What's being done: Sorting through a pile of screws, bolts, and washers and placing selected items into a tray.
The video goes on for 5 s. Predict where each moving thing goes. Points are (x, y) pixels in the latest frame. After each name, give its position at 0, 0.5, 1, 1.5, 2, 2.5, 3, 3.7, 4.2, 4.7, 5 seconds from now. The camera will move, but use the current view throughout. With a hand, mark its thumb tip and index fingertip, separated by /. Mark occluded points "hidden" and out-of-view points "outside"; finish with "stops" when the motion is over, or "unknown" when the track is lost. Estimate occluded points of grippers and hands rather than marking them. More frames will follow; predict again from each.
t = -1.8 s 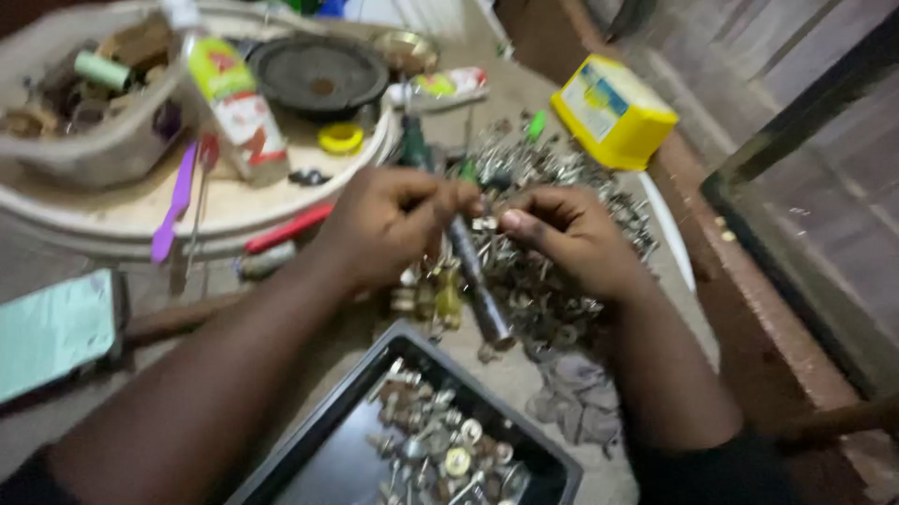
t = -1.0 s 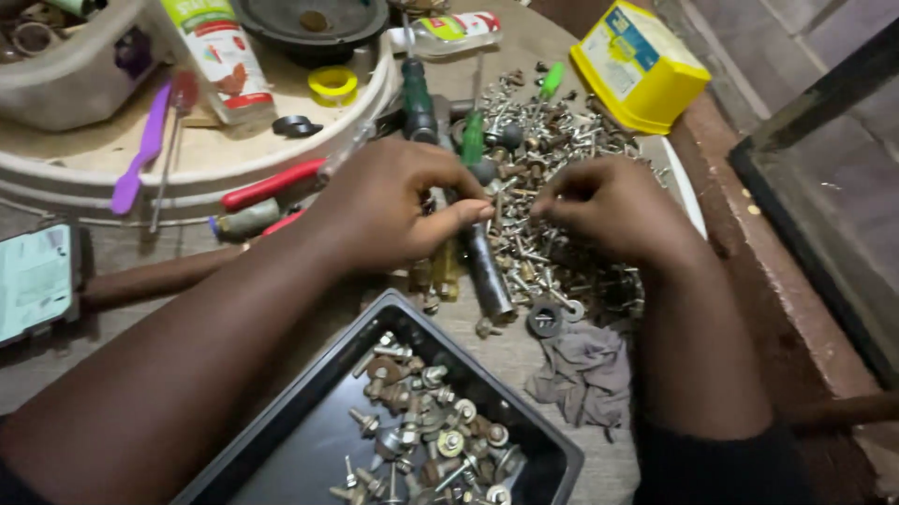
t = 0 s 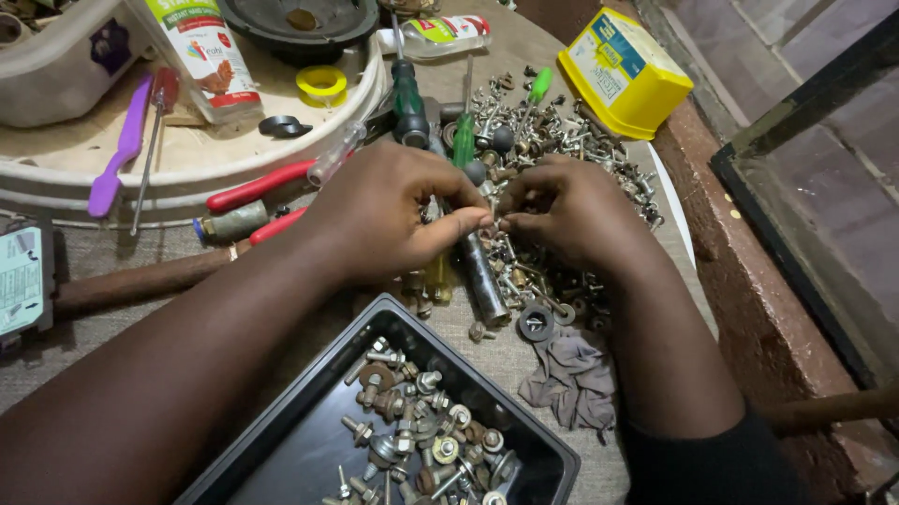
small thin silver screw: hidden hidden hidden (501, 204) (475, 208) (470, 204) (471, 206) (480, 199) (469, 194) (467, 206) (463, 208)
left hand: (488, 217)/(480, 218) (490, 222)/(479, 221) (490, 223)/(491, 210) (499, 219)/(512, 170) (476, 219)/(465, 197) (469, 219)/(474, 193) (481, 217)/(469, 202) (480, 205)/(491, 191) (469, 203)/(479, 188) (470, 219)/(469, 203) (470, 221)/(468, 203)
right hand: (501, 227)/(506, 206) (503, 224)/(502, 202) (540, 165)/(542, 146) (512, 197)/(518, 172) (522, 221)/(476, 196) (506, 210)/(494, 195) (513, 197)/(522, 203) (506, 212)/(493, 189) (549, 171)/(545, 165) (529, 175)/(518, 162) (543, 193)/(494, 149)

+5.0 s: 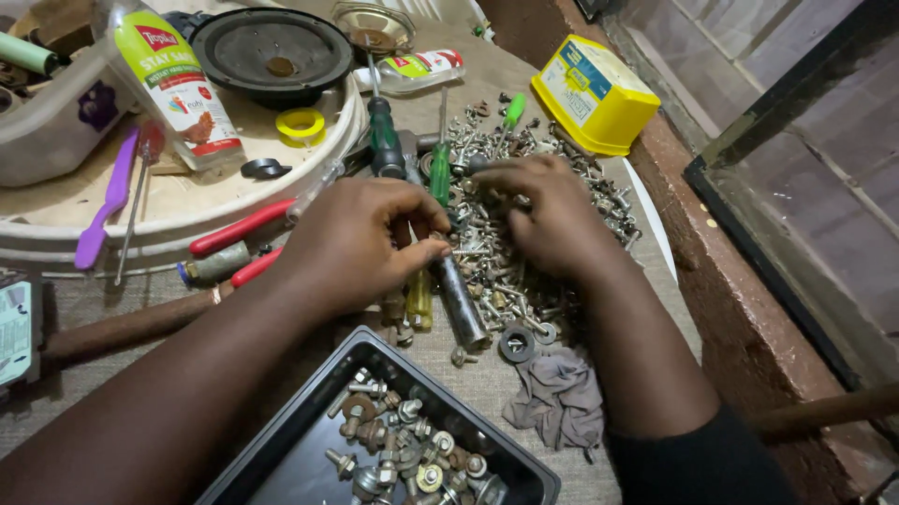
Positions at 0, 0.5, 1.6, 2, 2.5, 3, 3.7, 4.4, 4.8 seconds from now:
small thin silver screw: (440, 237) (436, 236) (440, 237) (437, 235) (441, 237) (441, 240) (443, 237) (458, 220) (458, 209)
left hand: (447, 249)/(444, 232) (432, 244)/(440, 228) (432, 248)/(433, 233) (431, 244)/(431, 228) (432, 247)/(436, 235) (434, 249)/(435, 235) (433, 245)/(439, 228) (444, 223)/(458, 210) (452, 214)/(460, 199)
right hand: (520, 216)/(469, 177) (497, 207)/(460, 173) (446, 236)/(445, 211) (489, 199)/(484, 184) (489, 205)/(488, 191) (469, 253)/(468, 229) (481, 287)/(472, 271) (474, 228)/(481, 204) (476, 203)/(469, 200)

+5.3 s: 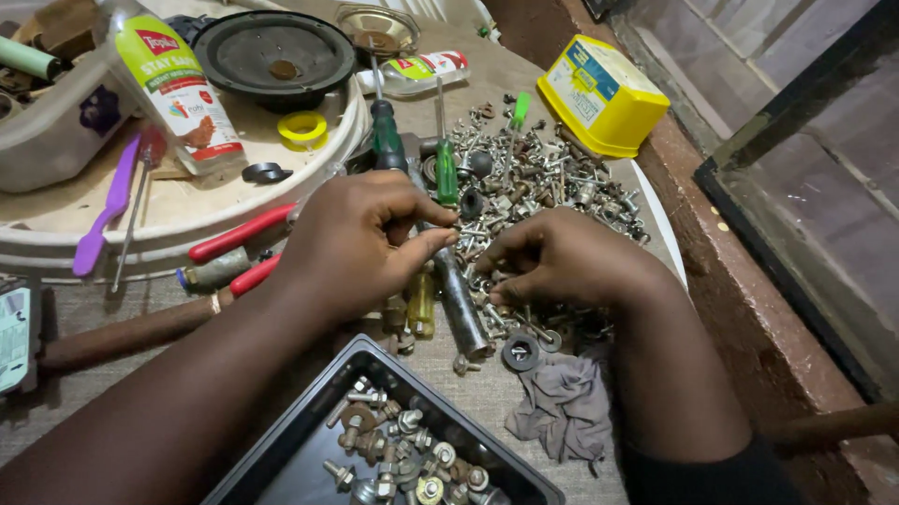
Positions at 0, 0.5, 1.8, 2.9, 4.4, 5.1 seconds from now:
small thin silver screw: (457, 227) (459, 239) (459, 256) stops
left hand: (449, 234)/(456, 218) (452, 249)/(455, 233) (454, 268)/(452, 255) stops
right hand: (497, 304)/(484, 274) (512, 243)/(514, 232) (536, 214)/(531, 200) (522, 211)/(516, 191) (580, 201)/(572, 195) (518, 252)/(495, 229)

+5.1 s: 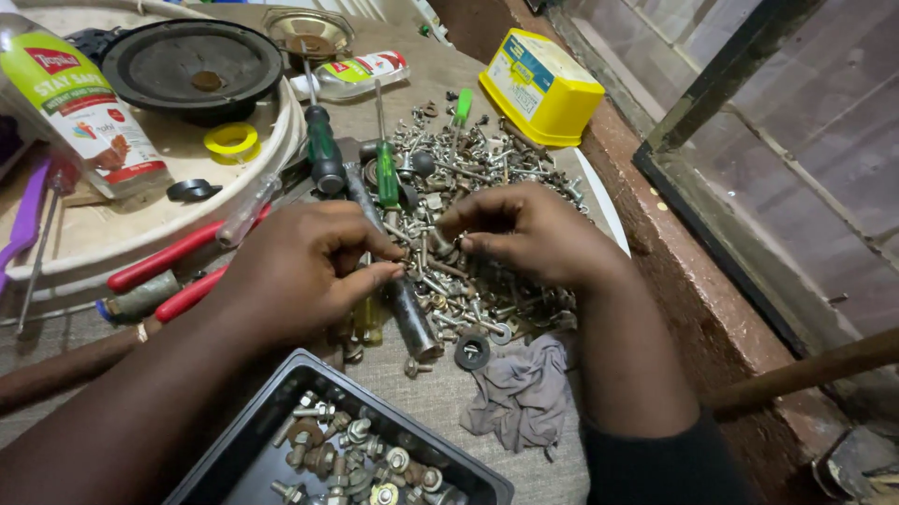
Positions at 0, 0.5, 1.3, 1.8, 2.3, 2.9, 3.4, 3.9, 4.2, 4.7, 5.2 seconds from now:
small thin silver screw: (402, 262) (407, 261) (345, 186) (375, 169) (377, 164) (378, 170) (382, 189) (392, 201) stops
small metal nut: hidden hidden (460, 212) (406, 146) (378, 175) (379, 177) (385, 190) (395, 200) stops
left hand: (399, 271)/(396, 265) (403, 269)/(402, 262) (328, 185)/(332, 170) (347, 164)/(383, 181) (373, 193)/(376, 167) (369, 191)/(373, 161) (377, 201)/(381, 168) (389, 214)/(390, 183) (387, 213)/(389, 181) stops
right hand: (462, 249)/(438, 227) (483, 250)/(459, 233) (458, 215)/(465, 208) (418, 143)/(401, 137) (396, 191)/(393, 165) (400, 177)/(395, 179) (398, 190)/(399, 197) (407, 181)/(413, 230) (398, 199)/(398, 212) (405, 175)/(403, 230) (404, 201)/(411, 205)

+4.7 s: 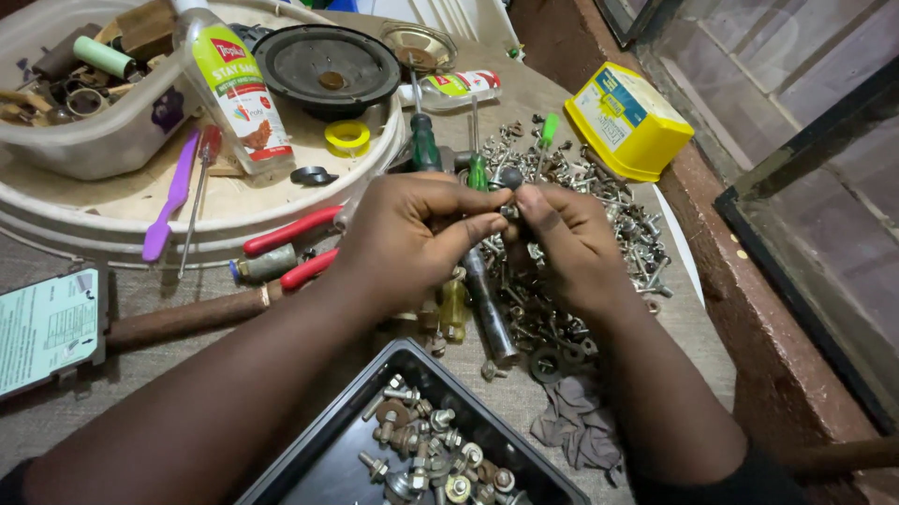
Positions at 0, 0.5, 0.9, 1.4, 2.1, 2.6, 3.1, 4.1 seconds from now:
small thin silver screw: (508, 210) (507, 209) (512, 219) (506, 212) (507, 212) (506, 212) (503, 207) (508, 335)
small metal nut: (511, 210) (510, 211) (515, 219) (509, 212) (508, 212) (508, 212) (504, 207) (508, 335)
left hand: (502, 223)/(508, 194) (502, 220)/(505, 190) (505, 233)/(513, 204) (500, 223)/(504, 197) (501, 221)/(510, 198) (501, 221)/(509, 200) (499, 218)/(502, 197) (476, 325)/(496, 242)
right hand: (526, 192)/(509, 241) (519, 215)/(522, 219) (525, 203)/(521, 254) (538, 189)/(510, 222) (519, 211)/(508, 225) (516, 197)/(516, 230) (512, 206)/(512, 223) (496, 320)/(520, 325)

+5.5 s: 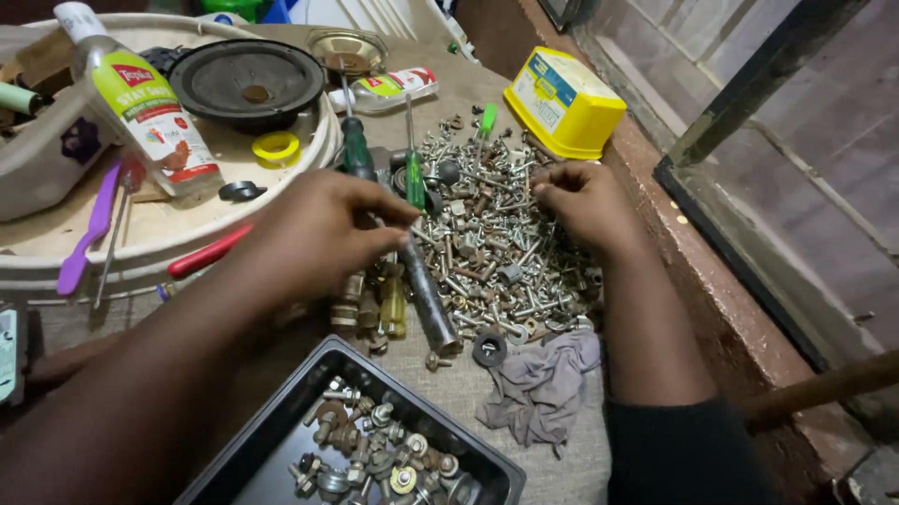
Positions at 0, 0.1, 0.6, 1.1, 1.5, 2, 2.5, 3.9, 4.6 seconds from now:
left hand: (405, 243)/(419, 221) (451, 245)/(463, 225) (419, 268)/(431, 243) (435, 302)/(435, 254) (439, 298)/(434, 255) (440, 295)/(439, 259) (428, 294)/(428, 253) (430, 301)/(438, 263) (428, 306)/(437, 264)
right hand: (537, 189)/(534, 188) (538, 204)/(536, 200) (527, 225)/(517, 212) (537, 175)/(538, 163) (525, 215)/(493, 171) (533, 214)/(500, 214) (498, 167)/(501, 152) (591, 131)/(584, 123) (565, 149)/(558, 151)

